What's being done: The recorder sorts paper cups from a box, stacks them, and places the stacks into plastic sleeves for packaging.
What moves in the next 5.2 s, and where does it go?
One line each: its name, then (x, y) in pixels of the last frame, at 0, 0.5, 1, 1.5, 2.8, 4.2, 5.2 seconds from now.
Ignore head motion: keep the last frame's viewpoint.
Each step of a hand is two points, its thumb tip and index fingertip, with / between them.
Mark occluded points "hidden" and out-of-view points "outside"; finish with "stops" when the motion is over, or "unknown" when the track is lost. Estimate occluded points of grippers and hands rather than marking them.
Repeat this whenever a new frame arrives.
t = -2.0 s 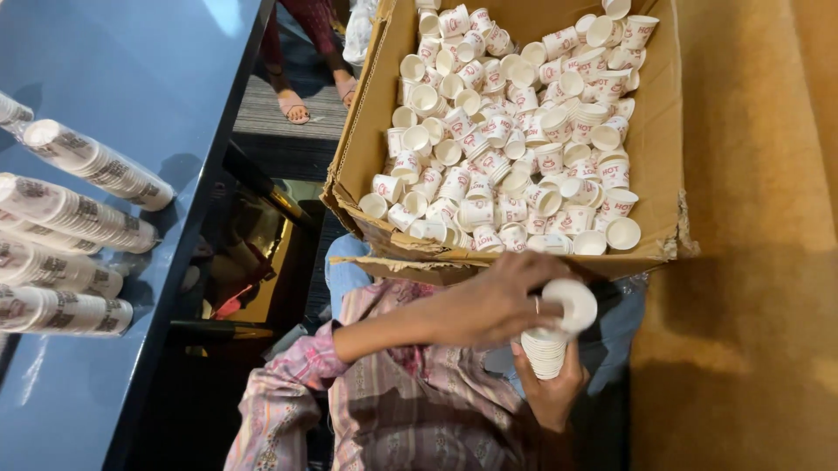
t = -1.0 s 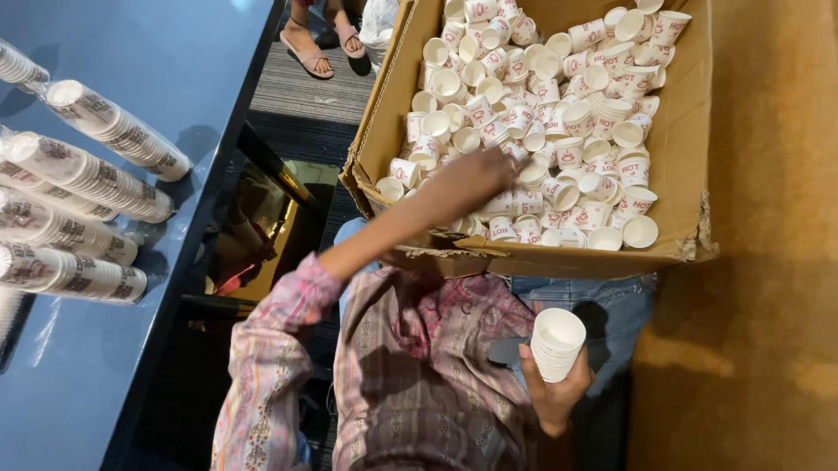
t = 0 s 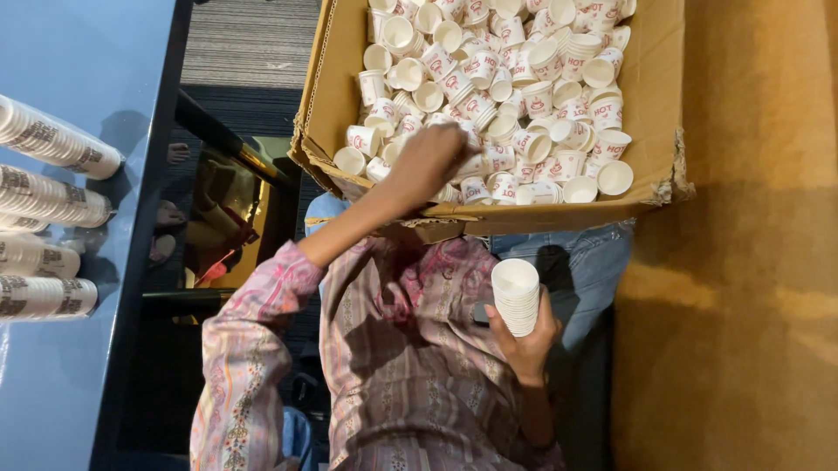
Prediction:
stack of white paper cups: (516, 297) (513, 253) (518, 257) (521, 254) (526, 248) (664, 342) (596, 269)
clear printed plastic sleeve: hidden hidden hidden hidden hidden (635, 228) (471, 179)
left hand: (479, 167)/(460, 164) (480, 152)/(477, 143) (502, 236)/(513, 228) (473, 137)/(481, 123) (537, 154)/(537, 139) (603, 257)/(632, 241) (415, 137)/(421, 145)
right hand: (488, 306)/(515, 284) (493, 270)/(514, 248) (489, 265)/(519, 242) (510, 269)/(518, 245) (559, 265)/(511, 253) (641, 395)/(655, 342) (572, 308)/(599, 222)

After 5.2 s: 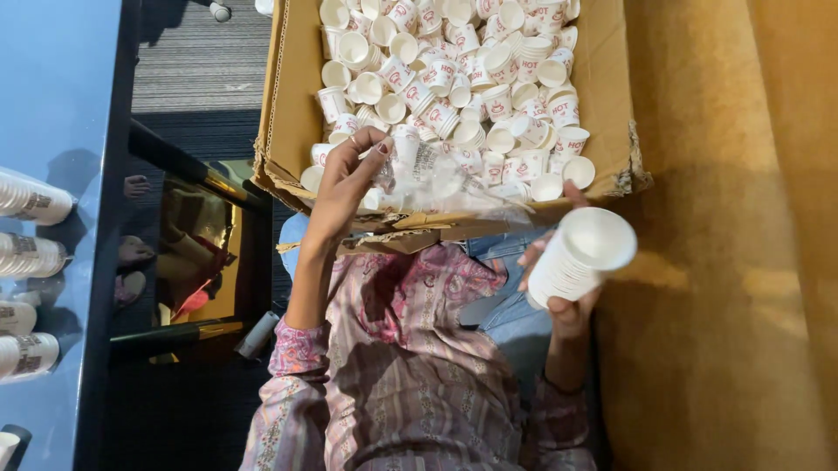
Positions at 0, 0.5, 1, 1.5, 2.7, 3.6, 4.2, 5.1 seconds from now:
stack of white paper cups: (576, 259) (524, 253) (495, 279) (539, 280) (593, 303) (556, 300) (565, 298) (515, 281)
clear printed plastic sleeve: (445, 183) (420, 179) (464, 170) (471, 194) (469, 201) (411, 207) (478, 169) (434, 195)
left hand: (384, 147)/(391, 154) (384, 148)/(362, 126) (456, 255)/(450, 239) (452, 257)/(450, 244) (486, 275)/(493, 228) (475, 294)/(495, 232) (485, 279)/(472, 222) (469, 263)/(474, 275)
right hand: (558, 301)/(573, 212) (516, 283)/(501, 240) (496, 314)/(474, 287) (527, 315)/(523, 249) (534, 310)/(580, 241) (500, 313)/(511, 248) (504, 311)/(525, 238) (478, 309)/(505, 222)

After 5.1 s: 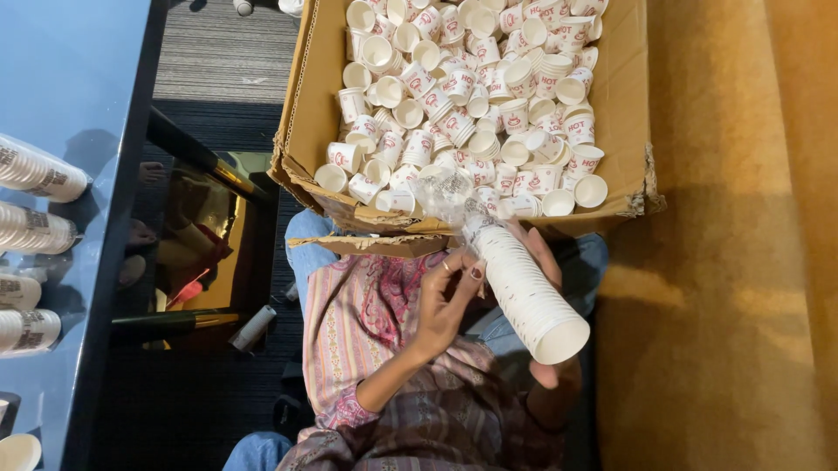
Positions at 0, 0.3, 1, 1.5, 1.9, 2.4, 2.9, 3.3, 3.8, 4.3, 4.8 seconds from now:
stack of white paper cups: (526, 290) (514, 290) (510, 276) (517, 278) (543, 234) (578, 252) (549, 226) (508, 215) (476, 217) (188, 214) outside
clear printed plastic sleeve: (452, 199) (453, 190) (474, 179) (498, 179) (556, 189) (586, 239) (549, 226) (508, 215) (476, 217) (188, 214) outside
left hand: (479, 269)/(482, 282) (473, 266)/(470, 276) (493, 275)/(480, 279) (501, 285)/(491, 280) (514, 318)/(510, 304) (503, 385)/(514, 363) (505, 360)/(500, 333) (489, 277)/(511, 251) (473, 258)/(439, 207) (272, 249)/(190, 228) (65, 252)/outside
right hand: (491, 315)/(522, 231) (539, 368)/(520, 240) (526, 381)/(526, 239) (509, 372)/(546, 253) (518, 281)/(568, 278) (596, 289)/(603, 298) (538, 279)/(563, 293) (515, 275)/(527, 275) (501, 275)/(500, 275) (451, 304)/(440, 298) (471, 290)/(463, 278)

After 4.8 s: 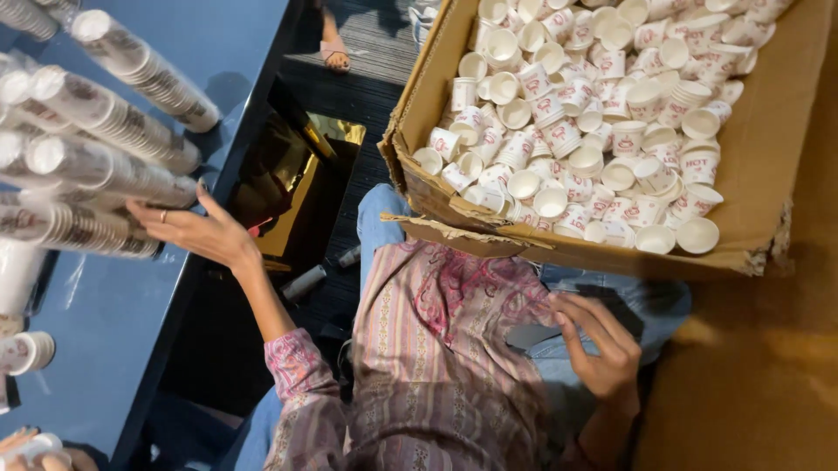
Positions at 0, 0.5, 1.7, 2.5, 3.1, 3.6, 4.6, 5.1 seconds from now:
stack of white paper cups: (111, 173) (186, 161) stops
clear printed plastic sleeve: (111, 173) (186, 161) stops
few nested paper cups: hidden hidden hidden hidden hidden (579, 109) (545, 120) (538, 119)
left hand: (200, 181)/(127, 202) (503, 140)/(510, 121) (537, 149)/(519, 119) (535, 133)/(512, 96) (542, 141)/(537, 109) (539, 147)/(533, 116) (544, 153)/(542, 105) (539, 149)/(517, 100)
right hand: (564, 312)/(559, 299) (583, 143)/(584, 130) (543, 175)/(524, 149) (593, 70)/(609, 32) (571, 107)/(572, 109) (565, 124)/(583, 104) (550, 159)/(555, 143) (556, 136)/(567, 129)

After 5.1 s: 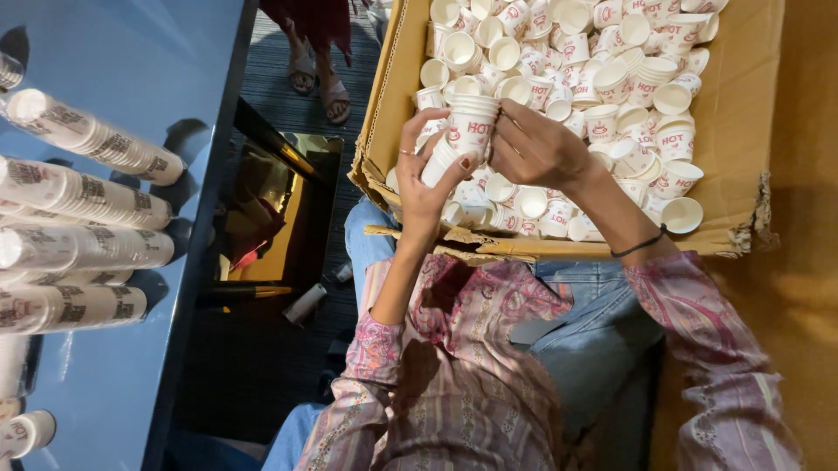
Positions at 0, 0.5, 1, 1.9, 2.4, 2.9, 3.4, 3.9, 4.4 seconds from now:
stack of white paper cups: (448, 157) (463, 151) (462, 175) (479, 168) (508, 192) (513, 191) (507, 183) stops
left hand: (473, 159)/(443, 112) (462, 174)/(448, 112) (448, 173)/(444, 102) (493, 164)/(492, 143) (516, 213)/(508, 134) (514, 197)/(528, 163) (507, 189)/(510, 145) (504, 187)/(505, 141) (511, 198)/(495, 140)

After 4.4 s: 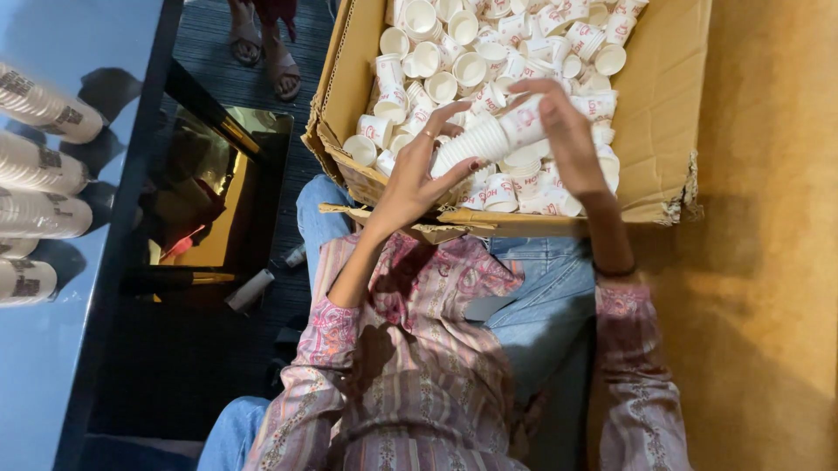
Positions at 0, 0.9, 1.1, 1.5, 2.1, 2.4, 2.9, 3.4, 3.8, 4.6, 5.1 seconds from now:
stack of white paper cups: (469, 149) (468, 149) (468, 145) (470, 151) (477, 144) (482, 143) (487, 151) (476, 142) (467, 139) (500, 158) (498, 332)
few nested paper cups: hidden (571, 105) (592, 96) (562, 105) hidden hidden hidden hidden hidden hidden hidden
left hand: (472, 162)/(459, 103) (475, 167)/(476, 104) (475, 166)/(475, 102) (480, 171)/(464, 97) (478, 174)/(473, 111) (477, 170)/(474, 105) (478, 184)/(488, 123) (468, 167)/(469, 111) (462, 165)/(459, 114) (437, 148)/(470, 138) (488, 229)/(504, 214)
right hand: (549, 103)/(516, 89) (566, 125)/(587, 91) (586, 106)/(618, 75) (577, 112)/(602, 68) (532, 139)/(521, 122) (544, 131)/(541, 123) (539, 137)/(525, 130) (529, 171)/(539, 172) (541, 141)/(544, 136) (566, 140)/(567, 127) (521, 326)/(506, 257)

